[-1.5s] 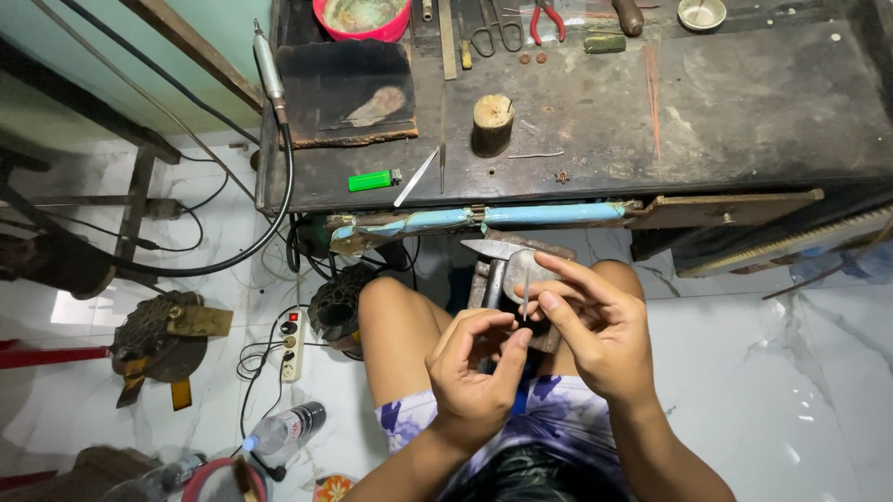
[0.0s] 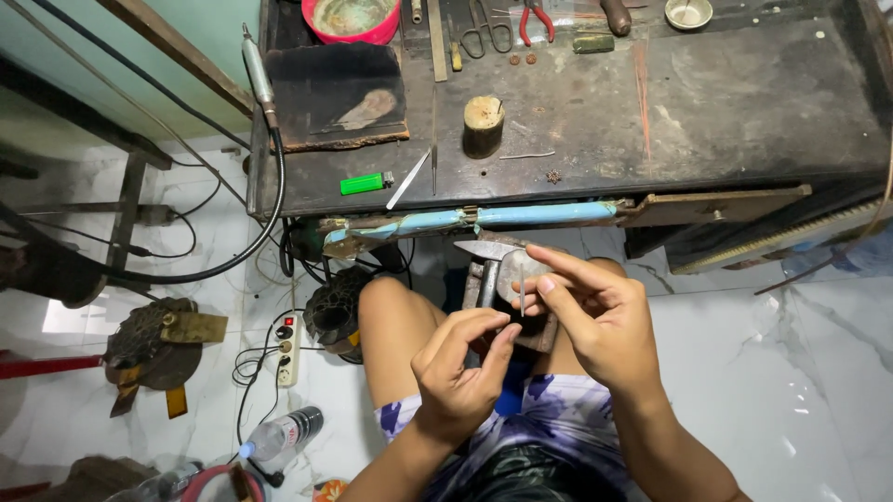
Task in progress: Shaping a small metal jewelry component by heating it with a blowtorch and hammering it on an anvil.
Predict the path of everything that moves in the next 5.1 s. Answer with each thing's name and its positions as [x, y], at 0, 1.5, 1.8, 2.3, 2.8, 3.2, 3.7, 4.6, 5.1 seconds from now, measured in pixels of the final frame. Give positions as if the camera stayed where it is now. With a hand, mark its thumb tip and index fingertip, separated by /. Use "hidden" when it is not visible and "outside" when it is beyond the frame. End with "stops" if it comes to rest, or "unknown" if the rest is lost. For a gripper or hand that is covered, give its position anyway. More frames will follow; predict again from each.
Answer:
black-handled hammer: [487, 290] [446, 317] [434, 356] [442, 362] [447, 365] [441, 361] [446, 312] [471, 311] [435, 351]
thin silver metal strip: [522, 296] [483, 342] [475, 337] [469, 335] [468, 332] [467, 331] [479, 326] [505, 317] [470, 330]
left hand: [515, 332]/[503, 317] [439, 379]/[451, 374] [415, 443]/[415, 405] [425, 448]/[420, 407] [429, 448]/[424, 411] [428, 448]/[423, 411] [429, 357]/[456, 351] [447, 346]/[480, 349] [409, 440]/[415, 400]
right hand: [544, 286]/[533, 250] [487, 356]/[478, 348] [467, 351]/[462, 350] [467, 344]/[458, 356] [468, 346]/[460, 356] [465, 344]/[454, 353] [482, 342]/[470, 336] [502, 335]/[487, 326] [467, 344]/[455, 347]

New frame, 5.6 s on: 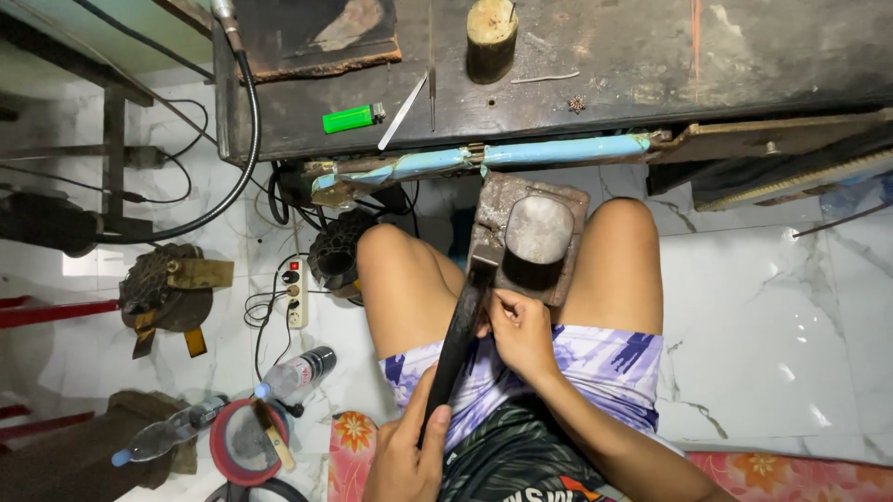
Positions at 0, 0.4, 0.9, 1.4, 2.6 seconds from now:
black-handled hammer: [463, 323] [465, 321] [463, 319] [484, 268] [447, 302]
thin silver metal strip: hidden hidden hidden [536, 292] [489, 291]
left hand: [440, 416]/[439, 370] [447, 412]/[442, 367] [447, 409]/[444, 367] [459, 312]/[494, 306] [425, 389]/[430, 345]
right hand: [491, 301]/[477, 310] [490, 298]/[476, 308] [488, 298]/[479, 313] [536, 309]/[510, 308] [489, 307]/[474, 304]

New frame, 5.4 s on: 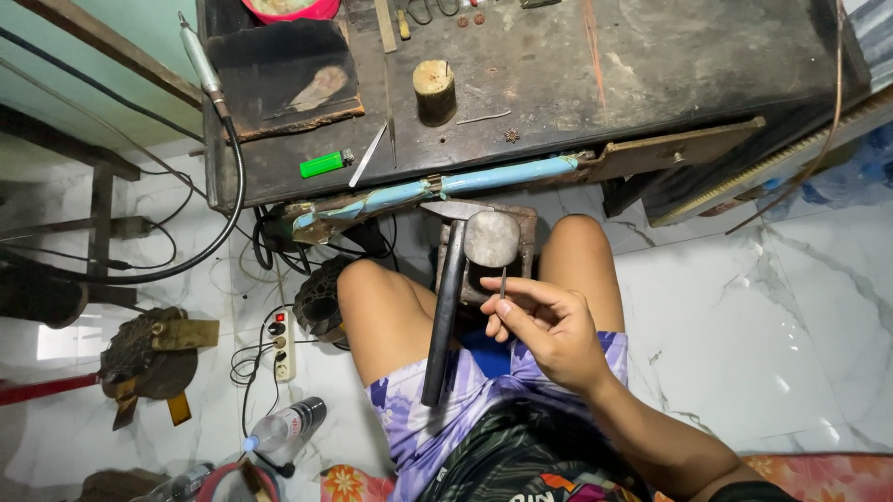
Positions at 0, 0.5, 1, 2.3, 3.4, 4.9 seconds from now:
black-handled hammer: [448, 286] [448, 286] [448, 286] [448, 286] [446, 298] [418, 336]
thin silver metal strip: [502, 283] [502, 283] [500, 288] [616, 265] [485, 288] hidden
red and black combination pliers: hidden hidden hidden [654, 52] [635, 93] [635, 93]
right hand: [502, 306]/[488, 281] [500, 307]/[487, 281] [497, 313]/[483, 287] [600, 284]/[607, 258] [489, 305]/[478, 289] [446, 324]/[439, 322]

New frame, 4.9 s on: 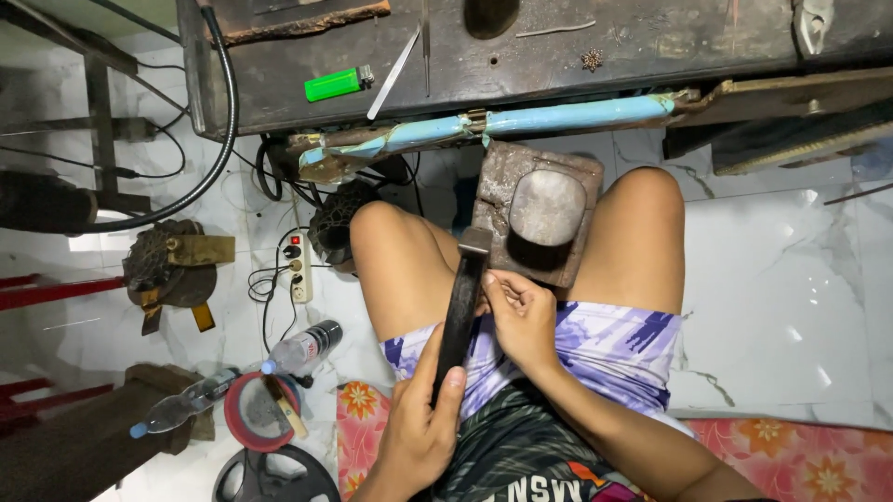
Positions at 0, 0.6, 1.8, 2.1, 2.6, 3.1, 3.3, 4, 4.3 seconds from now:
black-handled hammer: [462, 307] [460, 304] [445, 298] [449, 283] [452, 285] stops
thin silver metal strip: hidden hidden [510, 262] [537, 237] [543, 246] [542, 235] stops
left hand: [456, 374]/[454, 321] [459, 370]/[453, 320] [446, 347]/[452, 316] [451, 335]/[462, 317] [454, 333]/[463, 313] stops
right hand: [488, 281]/[479, 277] [486, 281]/[478, 278] [508, 286]/[503, 273] [537, 261]/[527, 253] [552, 267]/[537, 257] [548, 264]/[550, 256] [547, 264]/[552, 256] [553, 280]/[537, 263] [546, 283]/[535, 264]

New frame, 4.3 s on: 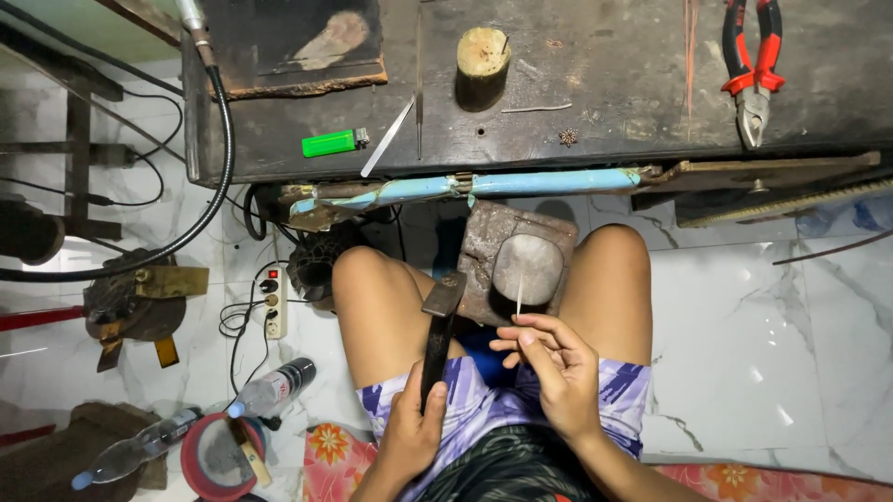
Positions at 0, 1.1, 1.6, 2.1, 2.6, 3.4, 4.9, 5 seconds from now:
black-handled hammer: [438, 339] [438, 337] [437, 338] [439, 336] [444, 317] [479, 308] [482, 316] [482, 316]
thin silver metal strip: [519, 296] [517, 290] [514, 294] [515, 301] [519, 294] [518, 293] [516, 348] [516, 352]
left hand: [440, 389]/[446, 367] [441, 387]/[445, 365] [441, 389]/[446, 366] [442, 388]/[447, 364] [448, 364]/[461, 352] [478, 334]/[502, 346] [481, 367]/[483, 365] [486, 371]/[482, 367]
right hand: [526, 339]/[516, 320] [523, 318]/[505, 313] [518, 321]/[502, 313] [518, 341]/[511, 327] [520, 337]/[520, 323] [523, 320]/[514, 304] [542, 351]/[543, 329] [543, 354]/[544, 334]

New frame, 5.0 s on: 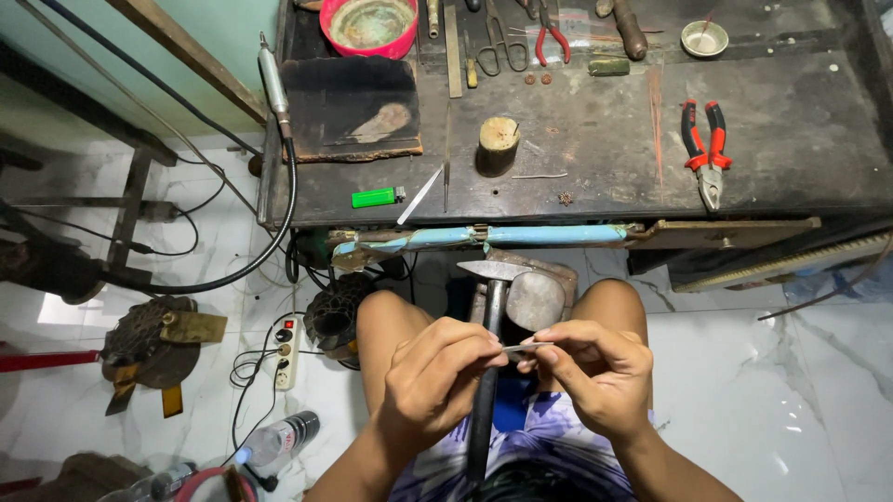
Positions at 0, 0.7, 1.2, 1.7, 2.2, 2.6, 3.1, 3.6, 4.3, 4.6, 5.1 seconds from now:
thin silver metal strip: [520, 347] [522, 346] [519, 342] [523, 336] [540, 334] hidden hidden hidden hidden hidden hidden
wooden drawer: [724, 234] [724, 234] [724, 234] [724, 234] [724, 234] [724, 234] [724, 235] [722, 251] [737, 256] stops
left hand: [498, 357]/[495, 347] [498, 351]/[493, 340] [493, 345]/[490, 337] [492, 340]/[495, 330] [516, 369]/[502, 333] [507, 388]/[503, 354] [513, 375]/[512, 353] [556, 320]/[552, 281] [570, 296]/[564, 263] stops
right hand: [542, 356]/[541, 339] [547, 356]/[543, 342] [547, 351]/[540, 337] [548, 347]/[543, 334] [555, 335]/[552, 322] [602, 297]/[603, 268] [726, 251]/[731, 246] [746, 281]/[749, 280] [693, 278]/[691, 268] [682, 292]/[681, 279] [673, 290]/[670, 277]

